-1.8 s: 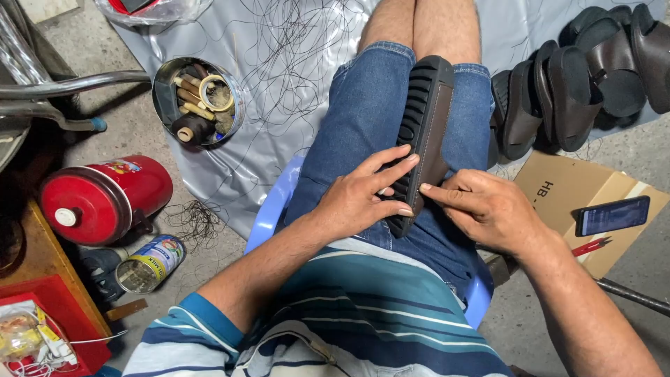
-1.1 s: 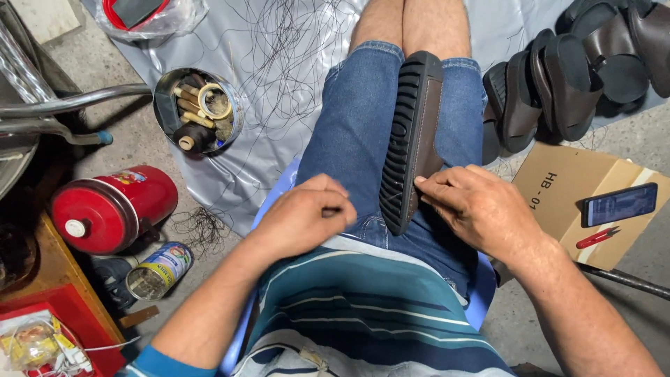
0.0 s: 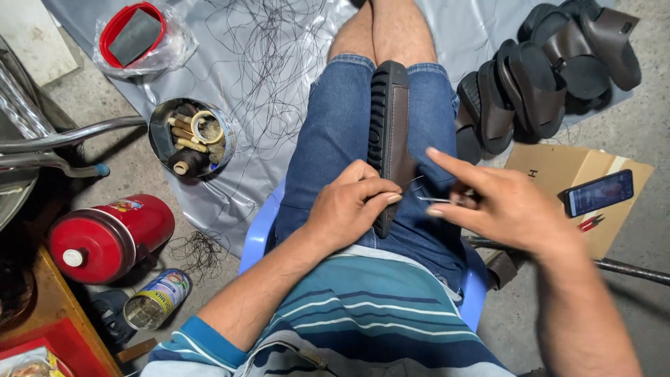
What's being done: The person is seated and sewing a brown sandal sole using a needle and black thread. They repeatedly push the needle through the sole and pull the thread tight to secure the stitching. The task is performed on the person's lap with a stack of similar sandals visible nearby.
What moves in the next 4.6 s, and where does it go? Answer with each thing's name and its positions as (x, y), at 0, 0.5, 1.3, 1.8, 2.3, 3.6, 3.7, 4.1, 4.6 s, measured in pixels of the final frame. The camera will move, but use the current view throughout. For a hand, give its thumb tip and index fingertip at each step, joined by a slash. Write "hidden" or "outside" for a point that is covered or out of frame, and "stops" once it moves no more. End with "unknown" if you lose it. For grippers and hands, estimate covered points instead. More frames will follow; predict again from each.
brown sandal with black ribbed sole: (390, 145) (414, 166) (395, 165) (395, 165) (394, 163) (398, 169) (395, 170) (394, 164) (398, 164)
sewing needle awl with dark handle: (452, 199) (420, 224) (423, 209) (427, 212) (404, 208) (397, 215) (397, 214) (396, 208) (402, 212)
black sewing thread: (416, 185) (391, 212) hidden hidden (368, 214) hidden hidden (366, 225) hidden
left hand: (394, 196)/(399, 191) (394, 238)/(403, 233) (359, 276)/(374, 289) (364, 228)/(378, 209) (349, 206)/(356, 169) (385, 239)/(384, 182) (382, 240)/(381, 187) (356, 233)/(363, 224) (389, 239)/(385, 186)
right hand: (438, 219)/(428, 153) (425, 236)/(436, 233) (414, 207)/(409, 200) (408, 208)/(405, 205) (431, 222)/(401, 201) (407, 226)/(398, 216) (408, 228)/(396, 217) (412, 218)/(399, 209) (425, 227)/(401, 208)

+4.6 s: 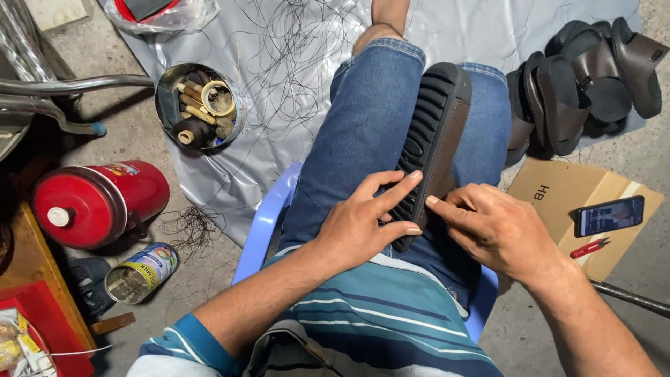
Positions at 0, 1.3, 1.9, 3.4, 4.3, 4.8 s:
sewing needle awl with dark handle: (428, 205) (429, 202) hidden hidden (458, 220) (434, 200)
left hand: (413, 231)/(417, 175) (411, 231)/(416, 230) (402, 210)/(431, 188) (395, 224)/(410, 197) (395, 219)/(413, 195) (397, 201)/(411, 158)
right hand: (450, 223)/(429, 201) (448, 220)/(430, 196) (484, 237)/(454, 198) (618, 186)/(607, 177) (441, 209)/(438, 208) (463, 217)/(431, 192)

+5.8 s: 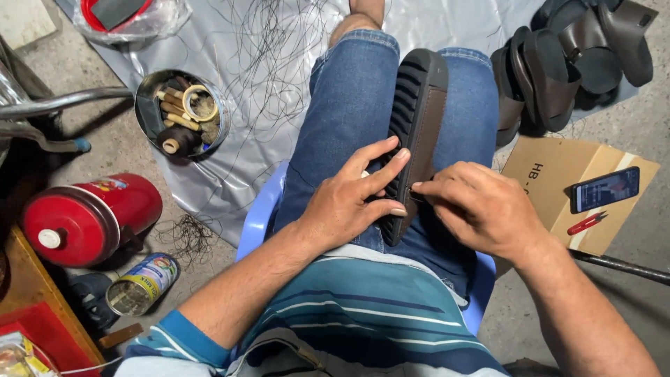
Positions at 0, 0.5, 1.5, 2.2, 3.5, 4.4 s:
brown sandal with black ribbed sole: (415, 145) (413, 145) (418, 144) (429, 145) (413, 149) (416, 148)
sewing needle awl with dark handle: (418, 193) (418, 191) hidden (477, 215) hidden (458, 195)
black sewing thread: hidden hidden (441, 181) (450, 207) (409, 197) hidden
left hand: (401, 211)/(408, 155) (353, 220)/(357, 221) (427, 204)/(432, 186) (429, 196)/(443, 191) (391, 216)/(399, 214) (400, 227)/(405, 177)
right hand: (436, 199)/(418, 187) (430, 205)/(418, 187) (499, 218)/(460, 180) (449, 233)/(462, 164) (468, 208)/(466, 205) (430, 188)/(428, 185)

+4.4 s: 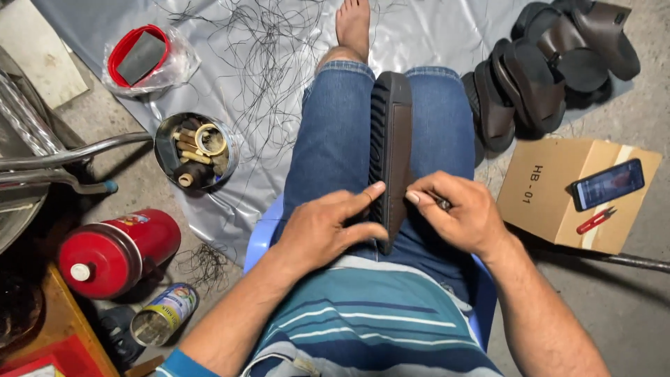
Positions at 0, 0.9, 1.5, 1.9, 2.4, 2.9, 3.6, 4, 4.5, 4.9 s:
sewing needle awl with dark handle: (435, 199) (405, 193) (400, 192) (397, 190) (399, 195) (411, 192) (430, 187) (474, 204) (435, 212) (424, 218)
black sewing thread: hidden hidden hidden hidden hidden hidden (411, 191) (419, 193) (409, 197) (399, 211)
left hand: (382, 233)/(383, 186) (383, 217)/(383, 163) (386, 214)/(387, 163) (391, 212)/(387, 159) (356, 237)/(362, 237) (364, 212)/(404, 181) (410, 212)/(403, 182) (403, 202)/(407, 194) (389, 199)/(394, 193) (386, 219)/(394, 213)
right hand: (409, 194)/(408, 192) (435, 206)/(402, 188) (428, 214)/(402, 186) (405, 196)/(394, 185) (417, 212)/(399, 193) (429, 226)/(401, 193) (459, 203)/(424, 173) (449, 236)/(442, 158) (402, 216)/(409, 229) (409, 221)/(414, 215)

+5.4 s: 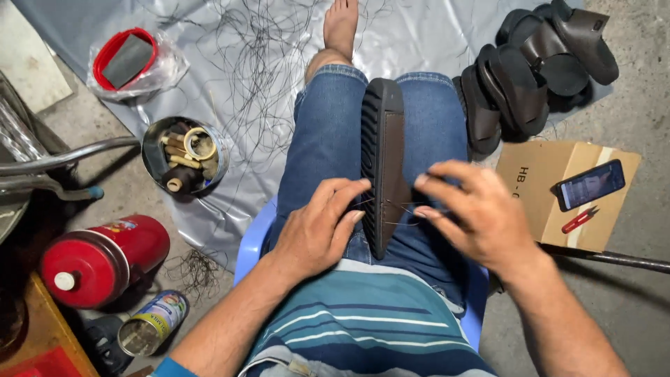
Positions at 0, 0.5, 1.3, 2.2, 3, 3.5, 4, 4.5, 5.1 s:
sewing needle awl with dark handle: (428, 212) (421, 194) (402, 202) (392, 192) (390, 193) (387, 194) (390, 191) (391, 193) (410, 195)
black sewing thread: (394, 207) hidden hidden hidden hidden hidden (363, 201) (362, 190) (424, 190)
left hand: (356, 214)/(364, 182) (351, 242)/(374, 214) (252, 163)/(256, 142) (379, 213)/(379, 162) (381, 216)/(378, 164) (378, 215)/(376, 166) (349, 210)/(354, 200) (350, 195)/(354, 179) (390, 216)/(392, 169)
right hand: (421, 214)/(419, 182) (395, 185)/(391, 180) (436, 217)/(404, 197) (418, 209)/(396, 184) (408, 205)/(392, 190) (414, 202)/(390, 190) (402, 207)/(389, 188) (408, 208)/(389, 187) (484, 211)/(445, 177)

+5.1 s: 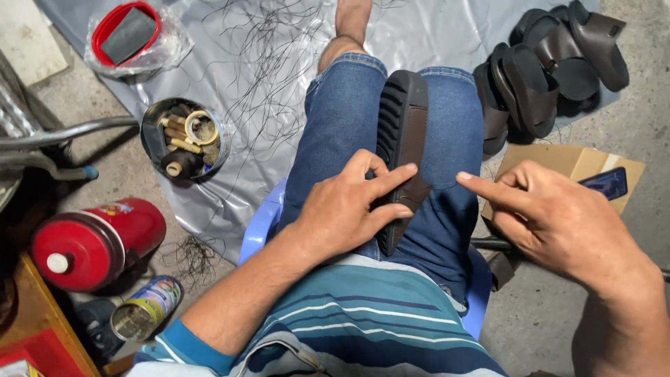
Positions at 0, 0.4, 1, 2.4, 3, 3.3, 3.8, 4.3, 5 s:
sewing needle awl with dark handle: (427, 194) (441, 196) (456, 214) (444, 193) (411, 183) (408, 182) (405, 182) (404, 180) (410, 182)
black sewing thread: (440, 188) (413, 191) (404, 199) (393, 191) hidden hidden hidden (375, 194) hidden
left hand: (406, 214)/(410, 166) (407, 194)/(414, 184) (393, 220)/(397, 213) (351, 204)/(368, 195) (388, 204)/(393, 149) (387, 206)/(392, 150) (391, 205)/(394, 153) (358, 204)/(361, 202) (365, 193)/(414, 163)
right hand: (500, 214)/(463, 177) (419, 199)/(415, 178) (422, 220)/(418, 217) (435, 220)/(421, 174) (445, 197)/(409, 176) (443, 197)/(410, 176) (424, 189)/(410, 177) (415, 196)/(408, 178) (427, 203)/(410, 179)

